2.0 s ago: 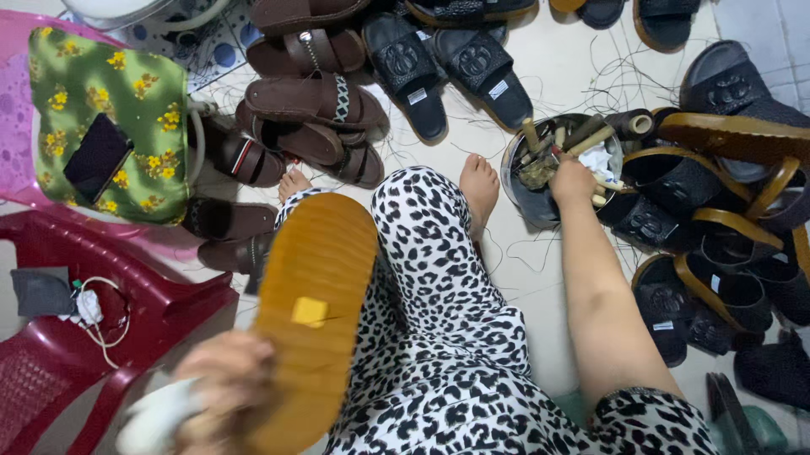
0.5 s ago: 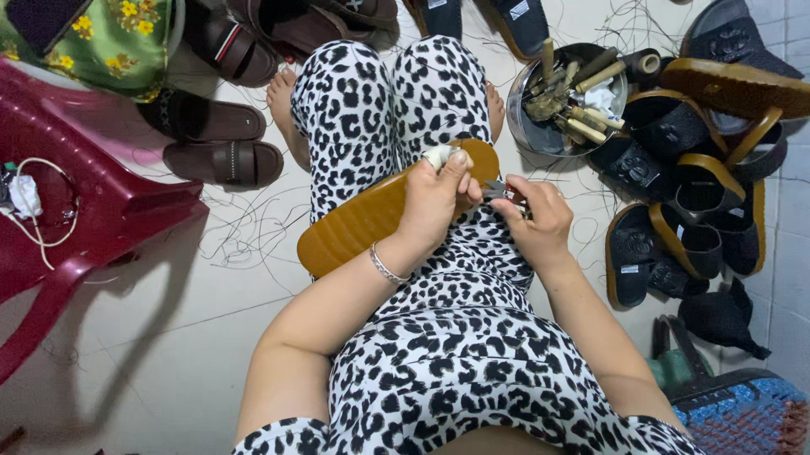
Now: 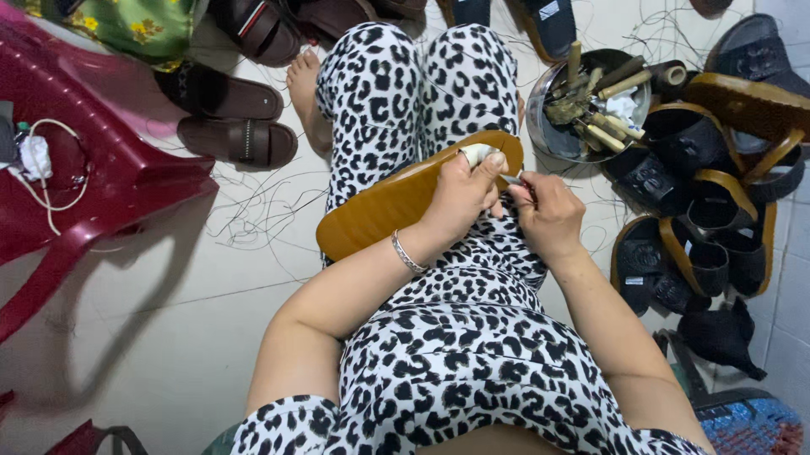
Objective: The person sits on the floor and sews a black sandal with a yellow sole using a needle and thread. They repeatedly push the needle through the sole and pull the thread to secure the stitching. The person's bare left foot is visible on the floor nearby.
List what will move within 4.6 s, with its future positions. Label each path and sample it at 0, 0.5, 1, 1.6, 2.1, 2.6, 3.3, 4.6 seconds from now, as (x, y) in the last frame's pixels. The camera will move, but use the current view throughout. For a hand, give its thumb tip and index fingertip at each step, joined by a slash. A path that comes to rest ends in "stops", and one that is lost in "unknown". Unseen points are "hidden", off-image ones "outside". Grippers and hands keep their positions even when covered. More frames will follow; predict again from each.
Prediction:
black sandal with yellow sole: (415, 198) (441, 200) (445, 181) (448, 203) (446, 207) (436, 211) (471, 180) (447, 127)
red-handled thread snips: (516, 182) (545, 144) (601, 154) (560, 172) (597, 146) (592, 114) hidden hidden
wooden-handled sewing awl: hidden (550, 207) (554, 217) (555, 233) (574, 192) (588, 173) hidden (505, 137)
left hand: (498, 155)/(502, 169) (305, 214)/(312, 204) (337, 230)/(345, 209) (215, 194)/(169, 182) (353, 201)/(326, 186) (355, 216)/(340, 220) (379, 146)/(367, 165) (461, 167)/(442, 61)
right hand: (510, 189)/(524, 177) (548, 148)/(553, 138) (569, 182)/(573, 157) (545, 183)/(551, 169) (585, 153)/(582, 148) (592, 113)/(603, 105) (474, 168)/(475, 125) (510, 145)/(480, 125)

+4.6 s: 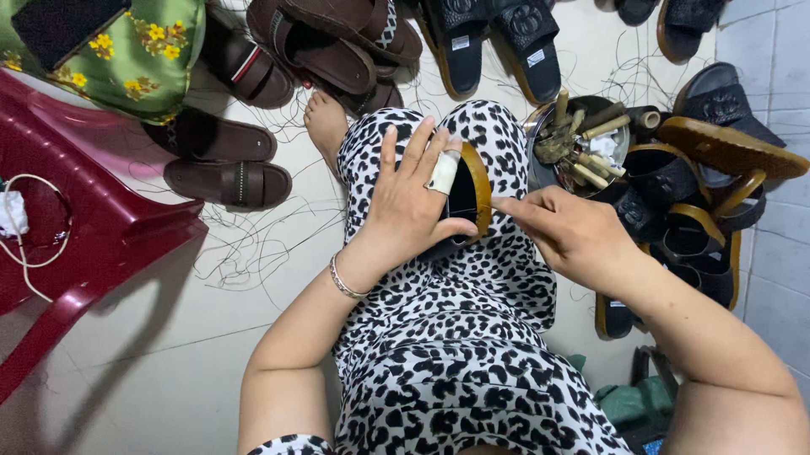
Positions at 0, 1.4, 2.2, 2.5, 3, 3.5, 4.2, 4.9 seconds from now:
black sandal with yellow sole: (463, 200) (475, 168) (484, 153) (479, 163) (473, 173) (470, 148) stops
wooden-handled sewing awl: (521, 212) (502, 199) (499, 202) (508, 202) (543, 229) hidden hidden (550, 213)
black sewing thread: hidden hidden (467, 202) (475, 194) (506, 210) (462, 226) (370, 199) (496, 217)
left hand: (477, 236)/(460, 141) (476, 222)/(466, 218) (462, 222)/(467, 218) (476, 218)/(476, 188) (468, 210)/(453, 212) (449, 217)/(467, 204) (306, 167)/(352, 140) (462, 226)/(464, 216)
right hand: (526, 219)/(497, 201) (500, 206)/(508, 200) (506, 205)/(502, 197) (524, 211)/(498, 194) (539, 201)/(531, 221) (479, 239)/(466, 234) (492, 227)/(484, 211) (505, 217)/(498, 197)

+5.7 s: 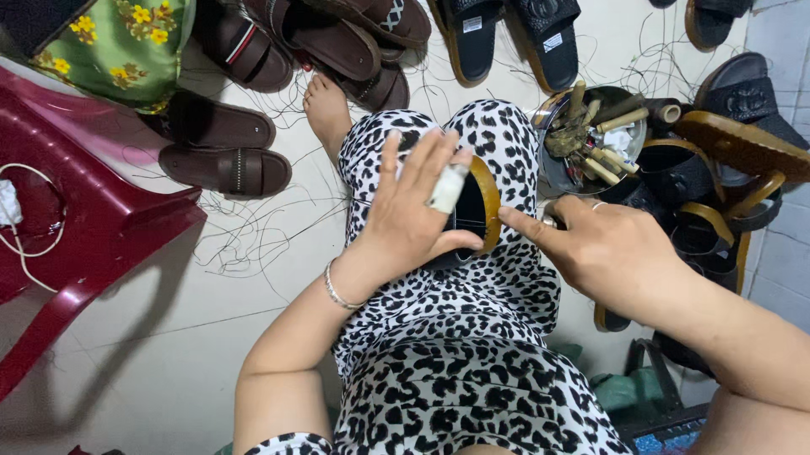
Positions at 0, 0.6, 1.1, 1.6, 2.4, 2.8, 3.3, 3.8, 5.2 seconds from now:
wooden-handled sewing awl: (547, 219) (506, 218) (507, 220) (567, 224) outside (711, 144) (552, 217) (540, 221) (506, 214)
black sewing thread: hidden hidden (463, 215) (519, 219) (544, 204) (313, 201) (510, 211) (309, 205) hidden
left hand: (487, 248)/(463, 153) (501, 241)/(478, 165) (470, 232)/(477, 217) (467, 222)/(465, 214) (422, 270)/(400, 286) (237, 170)/(272, 148) (361, 175)/(386, 163) (245, 182)/(253, 185) (439, 229)/(427, 214)
right hand: (565, 232)/(510, 213) (510, 222)/(499, 197) (512, 222)/(499, 197) (562, 245)/(548, 219) (794, 76)/outside (513, 243)/(504, 235) (538, 176)/(521, 201) (539, 237)/(505, 200) (508, 220)/(518, 212)

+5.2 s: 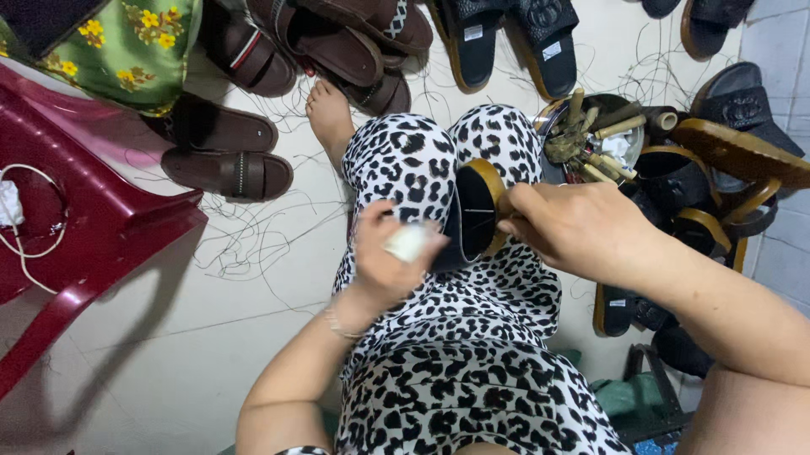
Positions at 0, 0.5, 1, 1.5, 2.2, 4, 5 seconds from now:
wooden-handled sewing awl: (506, 215) (506, 216) (513, 217) (561, 252) hidden (589, 208) (543, 212)
black sewing thread: hidden hidden (479, 214) (520, 225) (519, 275) (322, 194) hidden
left hand: (439, 230)/(428, 214) (472, 245)/(466, 249) (473, 236)/(476, 219) (480, 220)/(439, 236) (450, 230)/(444, 225) (286, 168)/(291, 190) (503, 235)/(476, 163)
right hand: (508, 221)/(518, 212) (509, 215)/(518, 216) (538, 234)/(513, 208) (550, 218)/(540, 246) (529, 285)/(497, 282) (563, 224)/(541, 161) (572, 225)/(517, 199)

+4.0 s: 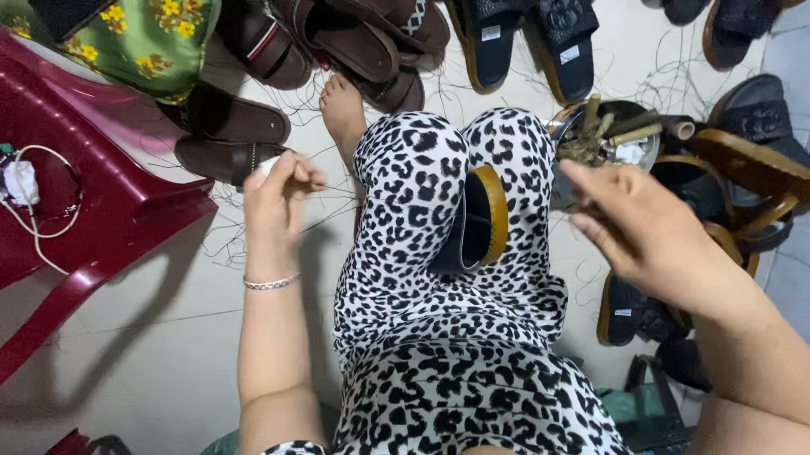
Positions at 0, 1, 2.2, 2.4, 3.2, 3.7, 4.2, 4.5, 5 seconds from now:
black sandal with yellow sole: (476, 220) (489, 214) (489, 227) (487, 228) (497, 213) (497, 213) (497, 213) (479, 237) (491, 243)
wooden-handled sewing awl: (601, 215) (554, 217) (624, 225) (569, 249) (769, 107) hidden hidden hidden hidden
black sewing thread: (332, 190) hidden (535, 218) (570, 236) (547, 211) (415, 203) (489, 235) (353, 211) (315, 232)
left hand: (298, 163)/(301, 185) (513, 239)/(488, 165) (477, 211)/(475, 205) (482, 206)/(454, 228) (438, 266)/(425, 280) (282, 135)/(327, 139) (498, 232)/(491, 222) (307, 192)/(330, 216) (250, 214)/(262, 224)
right hand: (574, 230)/(555, 165) (583, 232)/(528, 202) (594, 242)/(578, 183) (537, 245)/(539, 265) (723, 94)/(744, 71) (569, 200)/(542, 238) (500, 245)/(484, 248) (484, 230)/(490, 159) (506, 258)/(544, 219)

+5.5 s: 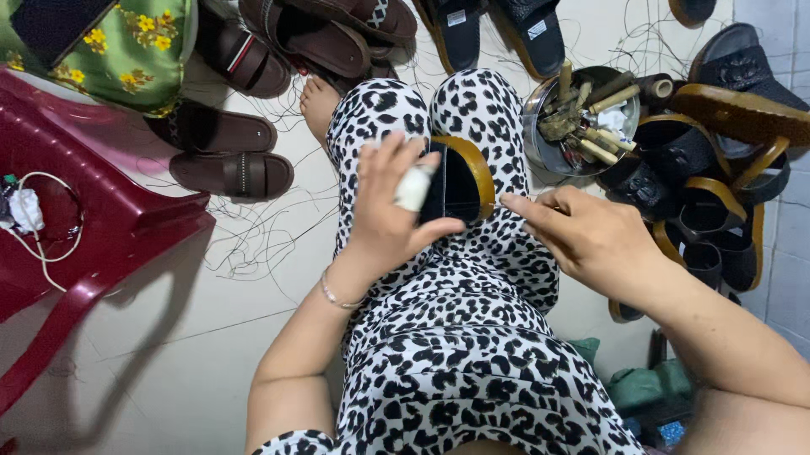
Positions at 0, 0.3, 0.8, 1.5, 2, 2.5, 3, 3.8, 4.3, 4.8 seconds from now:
black sandal with yellow sole: (456, 183) (464, 182) (474, 172) (462, 170) (462, 168) (465, 175) (461, 180) stops
wooden-handled sewing awl: (538, 212) (536, 202) (548, 201) (505, 191) (507, 194) (616, 197) (612, 201) hidden hidden (533, 190)
black sewing thread: hidden hidden hidden hidden (473, 195) (532, 184) (527, 199) (454, 218) (462, 195) (393, 184)
left hand: (462, 225)/(431, 155) (489, 221)/(464, 141) (502, 209)/(475, 139) (483, 236)/(479, 224) (464, 209)/(470, 199) (464, 197)/(470, 189) (453, 193)/(443, 203) (432, 218)/(451, 185) (364, 182)/(399, 177) (284, 128)/(323, 123)
right hand: (536, 231)/(507, 199) (533, 221)/(501, 194) (570, 214)/(511, 184) (516, 199)/(518, 197) (511, 194)/(497, 172) (597, 217)/(579, 164) (571, 203)/(569, 215) (497, 191)/(485, 186) (504, 186)/(508, 149) (548, 129)/(536, 172)

